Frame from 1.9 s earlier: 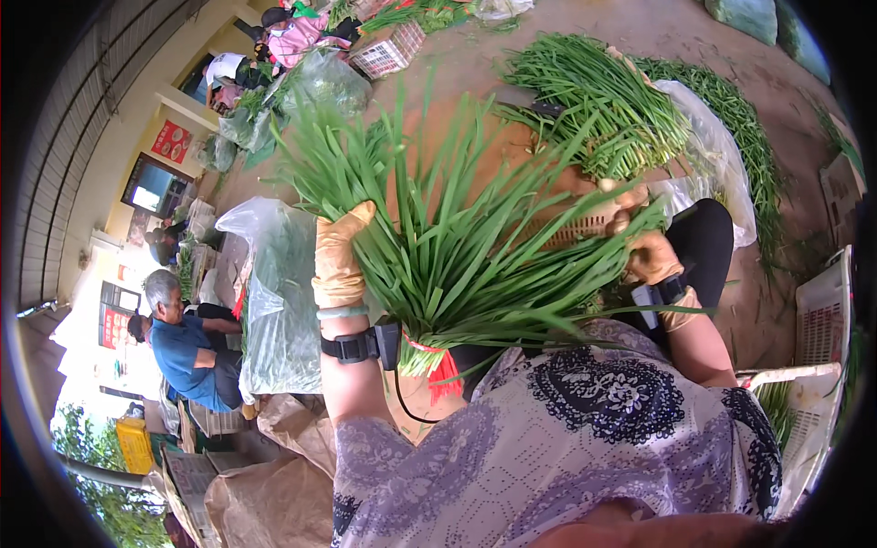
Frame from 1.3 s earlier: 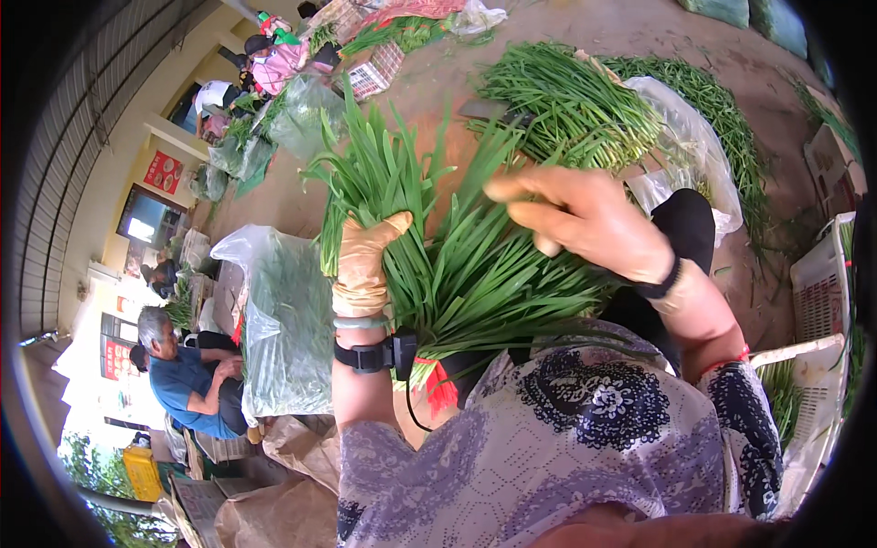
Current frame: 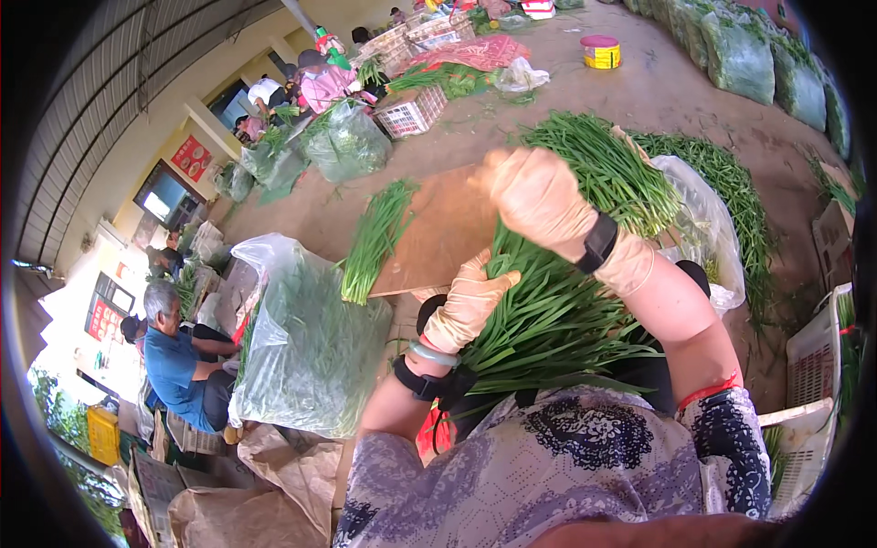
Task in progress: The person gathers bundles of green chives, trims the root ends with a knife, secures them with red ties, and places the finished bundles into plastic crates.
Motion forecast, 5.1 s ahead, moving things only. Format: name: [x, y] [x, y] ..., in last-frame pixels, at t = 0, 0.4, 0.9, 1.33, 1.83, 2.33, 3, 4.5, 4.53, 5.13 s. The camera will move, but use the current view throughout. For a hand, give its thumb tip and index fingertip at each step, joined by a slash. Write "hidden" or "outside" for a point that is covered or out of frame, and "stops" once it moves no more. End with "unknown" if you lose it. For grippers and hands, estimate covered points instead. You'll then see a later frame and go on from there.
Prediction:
chive bundle with red tie: [534, 315] [536, 301] [550, 304] [527, 298] [533, 312] [518, 310] [466, 338] [536, 200] [539, 195] [729, 118]
left hand: [517, 271]/[511, 243] [510, 272]/[507, 248] [514, 279]/[519, 252] [497, 269]/[498, 246] [504, 266]/[501, 246] [478, 263]/[470, 225] [502, 273]/[505, 260] [510, 240]/[524, 224] [519, 231]/[532, 216] [658, 149]/[666, 110]
right hand: [489, 181]/[499, 170] [548, 184]/[540, 120] [541, 143]/[562, 151] [598, 144]/[598, 151] [519, 152]/[533, 167] [652, 123]/[660, 104] [491, 279]/[448, 217] [562, 161]/[571, 90] [579, 157]/[592, 84] [719, 172]/[805, 140]

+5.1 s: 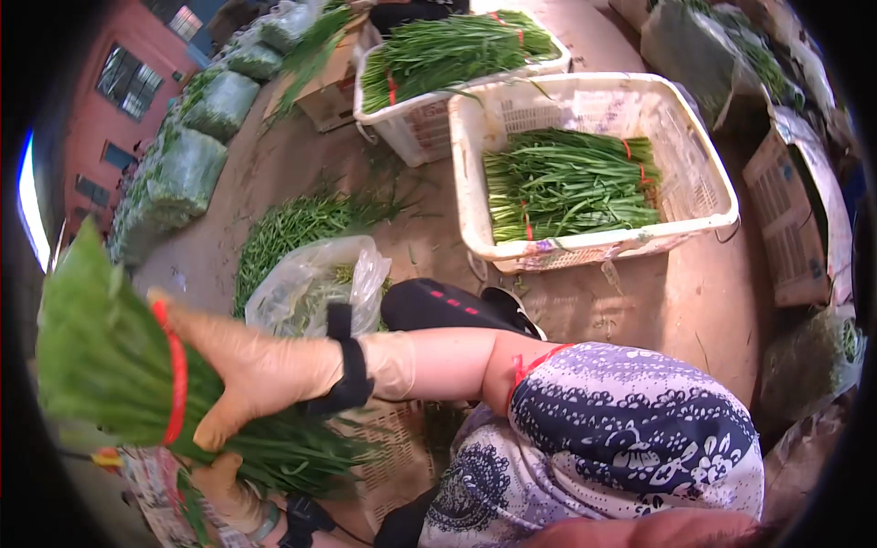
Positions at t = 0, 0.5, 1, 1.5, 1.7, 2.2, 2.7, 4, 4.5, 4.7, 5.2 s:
chive bundle with red tie: [171, 384] [489, 140] [593, 210] [594, 219] [591, 210] [568, 179] [559, 181] [533, 204] [533, 204] hidden hidden
left hand: [223, 445]/[185, 413] [435, 114]/[397, 51] [209, 324]/[187, 310] [215, 403]/[193, 401] [217, 385]/[194, 385] [246, 429]/[214, 414] [287, 441]/[261, 434] [294, 484]/[257, 475] outside outside outside
right hand: [223, 448]/[162, 288] [567, 92]/[527, 82] [661, 200]/[650, 196] [658, 206]/[648, 203] [655, 204]/[644, 200] [617, 139]/[621, 145] [570, 166]/[567, 155] [549, 169]/[553, 168] [369, 236]/[339, 240] [241, 288]/[221, 281] [278, 470]/[289, 459]

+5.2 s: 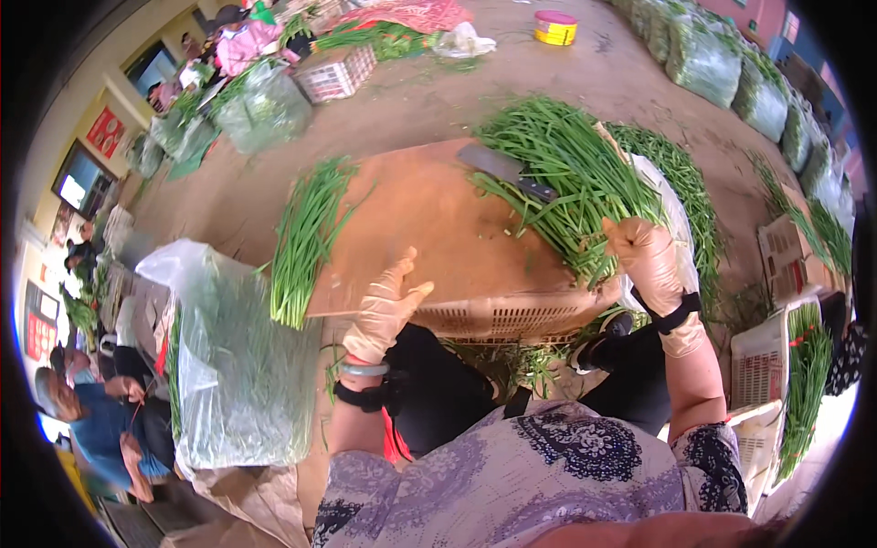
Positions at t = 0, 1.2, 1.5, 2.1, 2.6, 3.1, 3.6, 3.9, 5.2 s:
small bunch of trimmed chives: [307, 240] [307, 240] [307, 240] [307, 240] [307, 240] [307, 240] [307, 240] [310, 232] [207, 156]
red tie strip: hidden hidden hidden [342, 371] [324, 264] [329, 279] [341, 264] [351, 236] [316, 244]
left hand: [423, 288]/[410, 254] [305, 410]/[309, 403] [376, 403]/[369, 393] [318, 383]/[309, 371] [330, 330]/[314, 317] [279, 275]/[288, 266] [283, 269]/[281, 280] [313, 271]/[259, 258] [219, 138]/[212, 133]
right hand: [612, 226]/[624, 245] [544, 270]/[533, 250] [518, 286]/[514, 271] [379, 281]/[374, 286] [404, 286]/[399, 297] [417, 268]/[416, 277] [419, 241]/[413, 245] [422, 242]/[414, 242] [376, 253]/[371, 261]

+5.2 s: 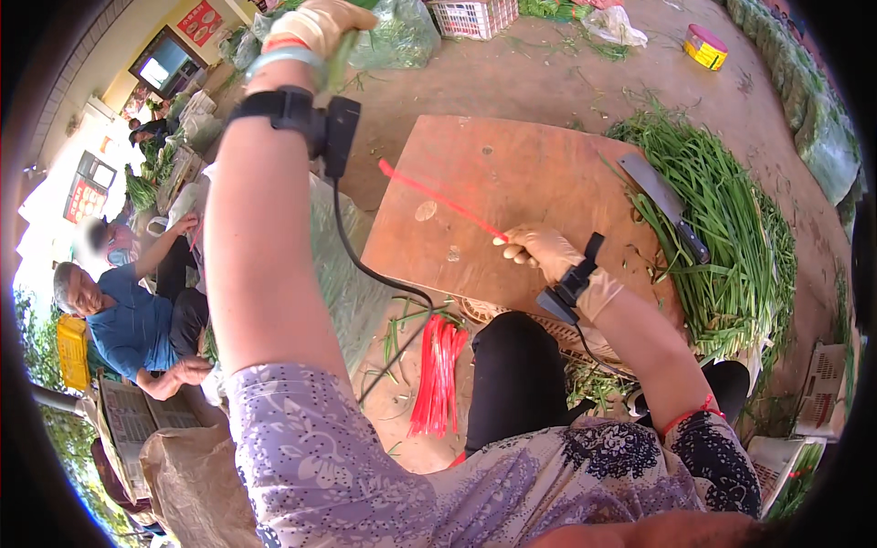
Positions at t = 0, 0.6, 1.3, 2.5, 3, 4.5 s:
small bunch of trimmed chives: [338, 62] [480, 171] [473, 192] [461, 191] [463, 202] [444, 192]
red tie strip: [445, 201] [461, 229] [471, 231] [432, 237] [450, 239] [438, 237]
left hand: [361, 44]/[351, 36] [452, 249]/[423, 206] [389, 216]/[383, 199] [449, 276]/[396, 240] [394, 268]/[356, 248] [347, 310]/[345, 301]
right hand: [511, 236]/[502, 242] [516, 241]/[509, 244] [522, 239]/[519, 242] [506, 255]/[501, 257] [508, 243]/[505, 249] [420, 279]/[396, 248]

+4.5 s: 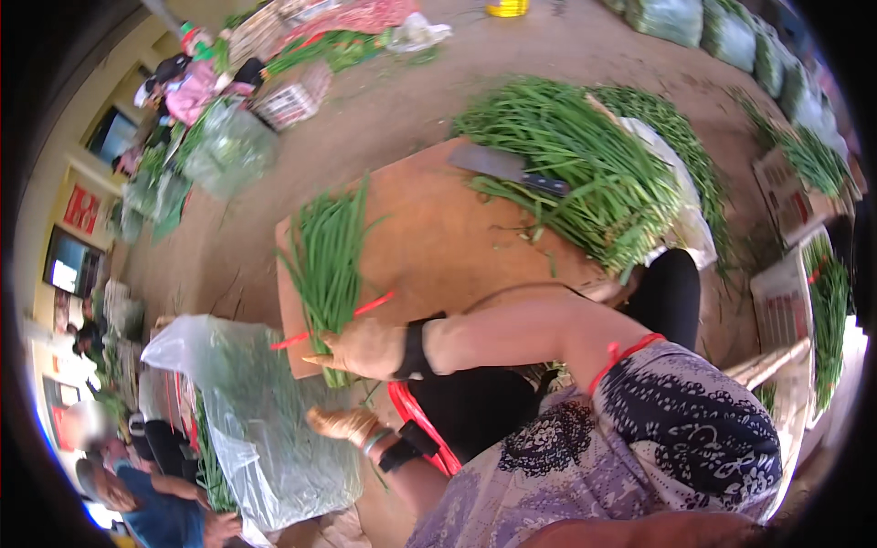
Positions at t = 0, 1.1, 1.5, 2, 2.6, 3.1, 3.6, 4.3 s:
large handful of loose chives: hidden hidden [618, 151] [648, 133] [640, 143] [678, 122] [444, 106] [418, 249]
left hand: [311, 409]/[308, 403] [540, 185]/[533, 197] [513, 185]/[519, 199] [512, 183]/[488, 199] [621, 138]/[595, 147] [672, 77]/[642, 105] [426, 166]/[444, 159] [411, 257]/[397, 254]
right hand: [337, 356]/[305, 342] [636, 204]/[641, 148] [637, 201]/[633, 161] [670, 190]/[658, 179] [656, 193]/[641, 193] [701, 154]/[689, 124] [497, 219]/[492, 141] [546, 210]/[542, 209]

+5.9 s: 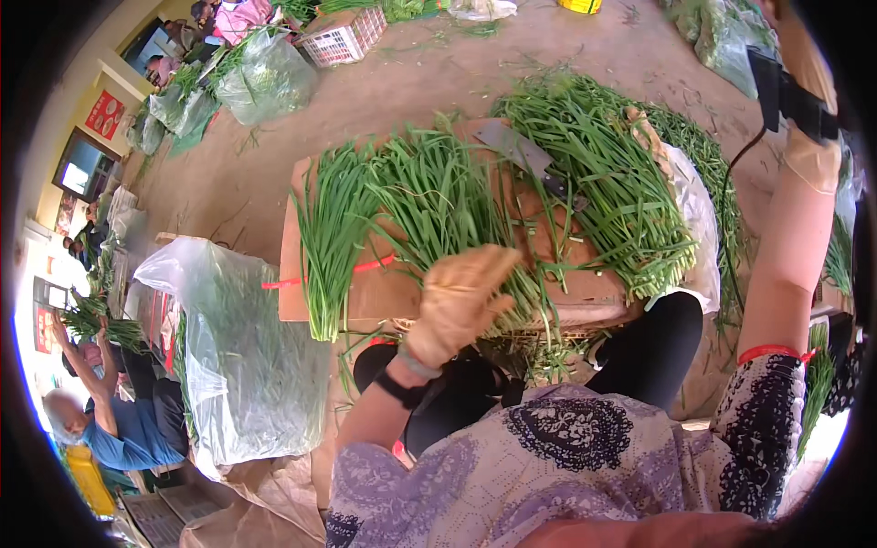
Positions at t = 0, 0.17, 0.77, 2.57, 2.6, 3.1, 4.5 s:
large handful of loose chives: [445, 212] [445, 212] [476, 227] [503, 175] [501, 167] [397, 186] [425, 223]
left hand: [501, 298]/[506, 255] [404, 270]/[390, 246] [431, 229]/[434, 227] [511, 174]/[496, 122] [503, 158]/[486, 110] [360, 95]/[376, 67] [352, 150]/[357, 156]

